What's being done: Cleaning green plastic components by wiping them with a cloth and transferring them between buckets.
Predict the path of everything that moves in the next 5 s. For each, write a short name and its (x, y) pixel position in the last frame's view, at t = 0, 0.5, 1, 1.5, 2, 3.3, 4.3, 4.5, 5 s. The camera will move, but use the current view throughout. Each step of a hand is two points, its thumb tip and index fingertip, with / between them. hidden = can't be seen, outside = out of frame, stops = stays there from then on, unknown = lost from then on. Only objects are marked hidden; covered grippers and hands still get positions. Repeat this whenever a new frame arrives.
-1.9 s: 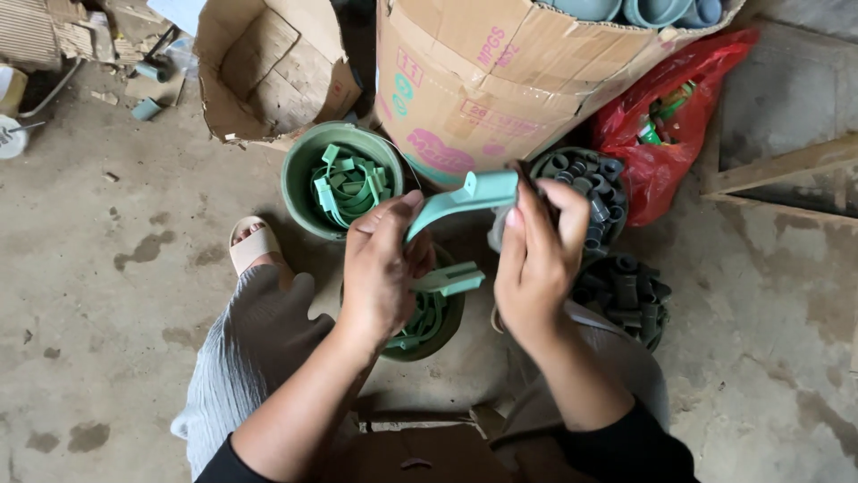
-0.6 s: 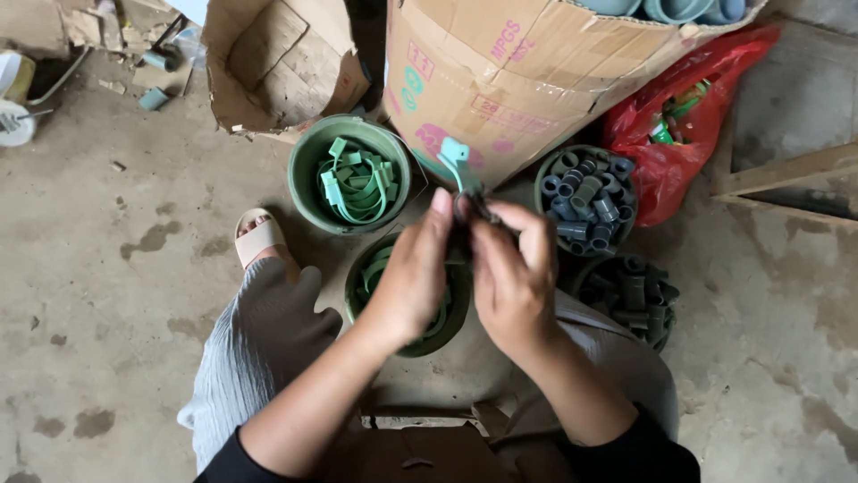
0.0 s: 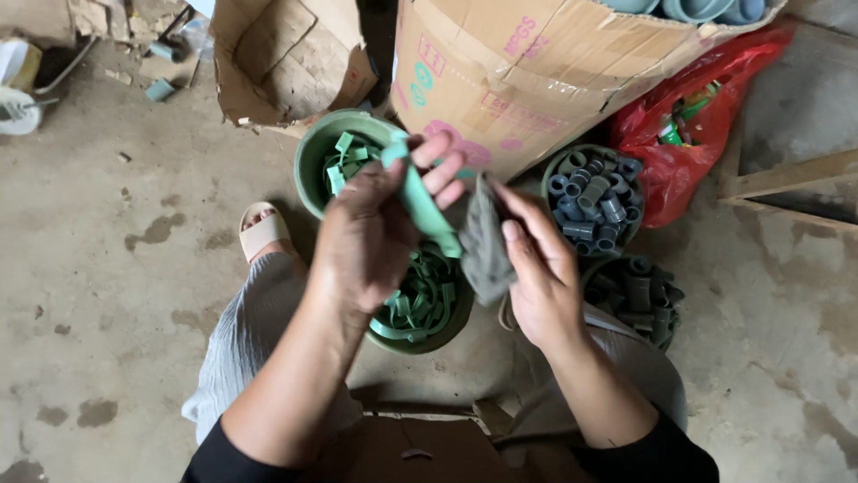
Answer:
grey wiping cloth: (485, 241) (500, 271) (490, 283) (506, 264) (526, 278) (585, 210) (485, 210) (455, 233) (452, 259)
curved green plastic clamp: (422, 204) (469, 187) (464, 243) (470, 235) (485, 252) (464, 220) (465, 287) (450, 282) (450, 292)
left hand: (401, 162)/(428, 134) (425, 171)/(430, 185) (460, 177)/(447, 217) (482, 193)/(454, 221) (488, 232)/(455, 229) (452, 199)/(485, 220) (464, 182)/(496, 206) (449, 188)/(477, 192) (461, 189)/(477, 203)
right hand: (510, 228)/(496, 187) (498, 218)/(481, 236) (486, 289)/(475, 233) (507, 283)/(487, 214) (530, 247)/(513, 239) (643, 194)/(603, 161) (466, 273)/(461, 218) (440, 243)/(439, 249) (447, 289)/(440, 282)

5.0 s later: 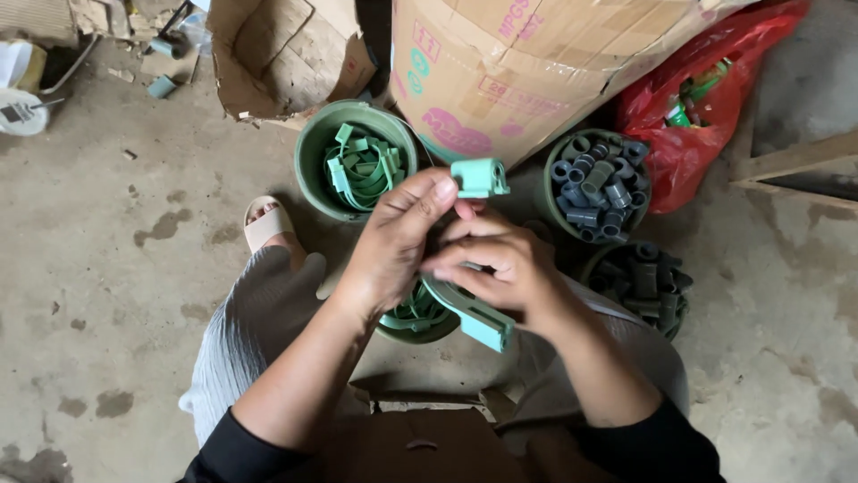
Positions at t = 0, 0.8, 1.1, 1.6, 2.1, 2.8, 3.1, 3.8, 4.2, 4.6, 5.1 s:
grey wiping cloth: (440, 248) (574, 221) (576, 220) (559, 211) (493, 233) (570, 198) (573, 190) (471, 213) (492, 220) (582, 174) (500, 240)
curved green plastic clamp: (440, 282) (320, 187) hidden hidden hidden hidden hidden hidden hidden hidden hidden
curved green plastic clamp: hidden hidden hidden hidden hidden hidden hidden hidden (436, 228) (445, 229) (440, 257)
left hand: (447, 177)/(465, 191) (326, 193)/(314, 192) (394, 214)/(368, 188) (491, 249)/(482, 206) (437, 227)/(427, 220) (425, 232)/(416, 244) (394, 330)/(393, 327) (453, 215)/(448, 235) (436, 225)/(429, 247) (431, 233)/(438, 232) (442, 237)/(438, 255)
right hand: (435, 278)/(429, 272) (582, 186)/(573, 168) (587, 186)/(578, 166) (574, 183)/(561, 150) (518, 214)/(492, 177) (585, 169)/(556, 173) (565, 172)/(564, 171) (465, 233)/(444, 209) (468, 232)/(462, 193) (583, 163)/(569, 148) (464, 264)/(470, 225)

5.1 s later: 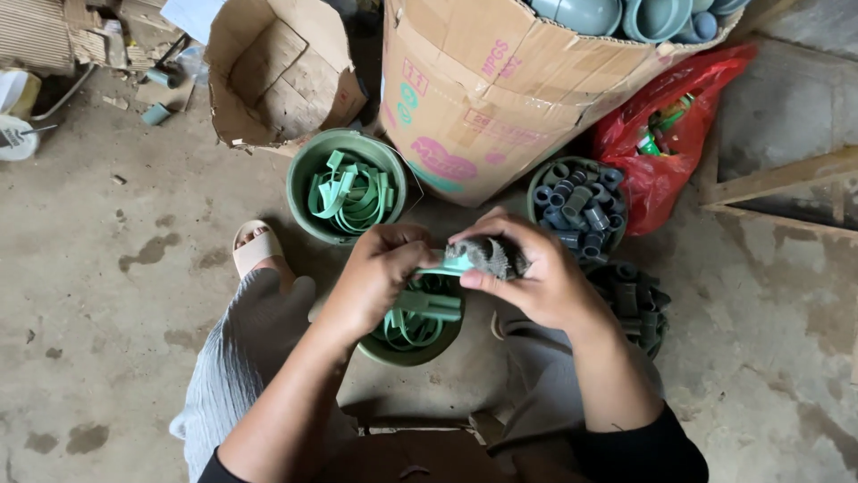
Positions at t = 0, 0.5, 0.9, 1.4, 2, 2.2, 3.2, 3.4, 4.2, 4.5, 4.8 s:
grey wiping cloth: (488, 256) (538, 200) (492, 218) (469, 212) (457, 239) (461, 241) (459, 283) (459, 288) (482, 239) (503, 243) (509, 232)
curved green plastic clamp: (432, 272) (456, 220) (453, 200) (451, 210) (404, 194) (425, 184) (437, 257) (435, 272) (426, 215) (436, 212) (470, 241)
left hand: (434, 254)/(430, 271) (449, 230)/(445, 250) (460, 216)/(453, 198) (445, 205)/(472, 201) (406, 187)/(414, 169) (433, 209)/(441, 181) (395, 196)/(425, 237) (424, 220)/(446, 234) (399, 190)/(401, 224) (400, 191)/(403, 215) (462, 231)/(456, 247)
right hand: (455, 279)/(460, 243) (552, 195)/(550, 171) (493, 224)/(500, 185) (476, 237)/(455, 212) (462, 248)/(454, 219) (444, 251)/(466, 223) (434, 302)/(439, 286) (437, 307)/(435, 273) (461, 239)/(466, 206) (481, 252)/(483, 204) (487, 238)/(506, 201)

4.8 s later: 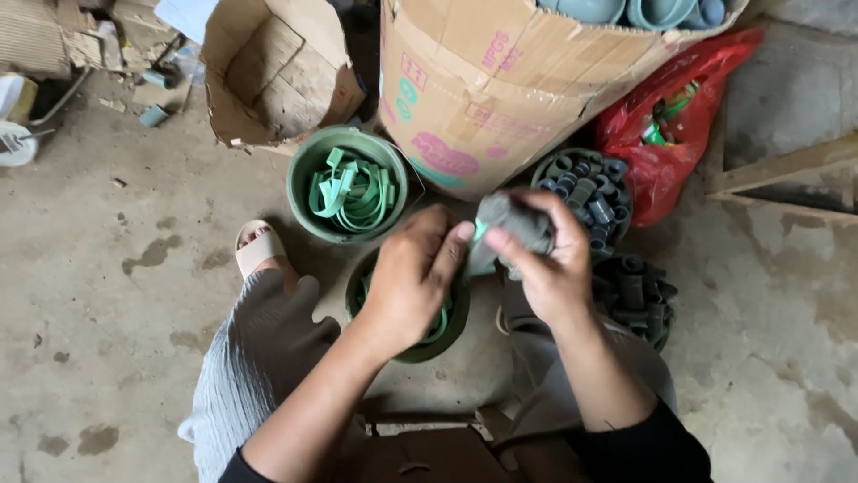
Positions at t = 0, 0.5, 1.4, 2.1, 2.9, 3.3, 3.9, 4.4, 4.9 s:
grey wiping cloth: (512, 228) (537, 228) (562, 212) (507, 233) (444, 310) (519, 259) (551, 238) stops
curved green plastic clamp: (472, 239) (467, 225) (463, 263) (445, 288) (414, 301) (314, 187) hidden hidden hidden
left hand: (463, 229)/(458, 245) (503, 259)/(478, 256) (435, 204)/(449, 215) (441, 197)/(453, 211) (419, 195)/(436, 207) (319, 199)/(303, 194) (386, 205)/(378, 173) (349, 211)/(345, 188) (314, 175)/(325, 149)
right hand: (489, 235)/(508, 197) (515, 213)/(509, 191) (581, 183)/(555, 166) (508, 240)/(498, 222) (446, 315)/(432, 314) (522, 251)/(506, 231) (551, 226)/(542, 208) (554, 230)/(541, 211) (556, 232)/(545, 214)

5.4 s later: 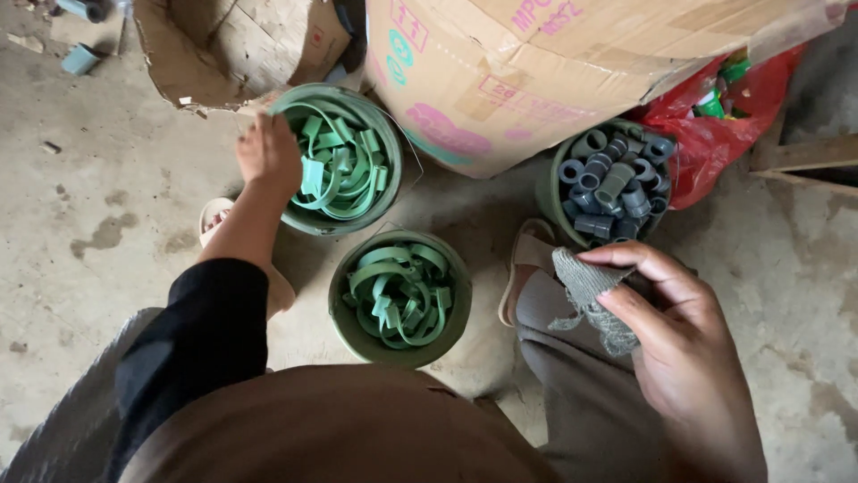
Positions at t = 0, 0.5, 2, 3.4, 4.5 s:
grey wiping cloth: (598, 295) (601, 260) (456, 280) (504, 330) (613, 246)
left hand: (287, 144)/(280, 128) (366, 123)/(366, 109) (444, 243)/(463, 218) (487, 310)/(491, 279) (500, 302)/(486, 269)
right hand: (600, 289)/(585, 258) (653, 248)/(621, 207) outside/(523, 464) (537, 294)/(504, 272) (596, 246)/(662, 178)

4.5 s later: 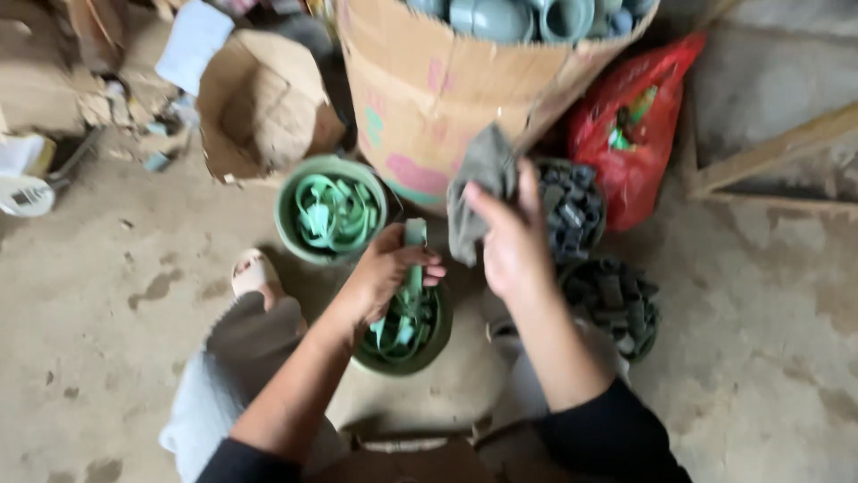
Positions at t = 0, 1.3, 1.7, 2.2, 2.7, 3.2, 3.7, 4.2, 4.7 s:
grey wiping cloth: (480, 190) (457, 229) (475, 228) (425, 206) (414, 199) (400, 228) (403, 273) (403, 264) (440, 297)
curved green plastic clamp: (413, 262) (382, 220) (420, 246) (395, 213) (388, 215) (391, 227) (345, 234) (364, 223) (403, 310)
left hand: (436, 256)/(429, 242) (351, 205)/(363, 235) (424, 256)/(423, 274) (399, 236)/(410, 214) (391, 224)/(414, 207) (339, 169)/(406, 176) (301, 180)/(325, 164) (331, 182)/(371, 168) (414, 230)/(411, 241)
right hand: (462, 184)/(501, 151) (422, 227)/(431, 192) (439, 250)/(461, 218) (423, 210)/(420, 188) (419, 224)/(410, 192) (401, 250)/(373, 227) (410, 284)/(394, 277) (373, 274)/(388, 252) (413, 266)/(416, 274)

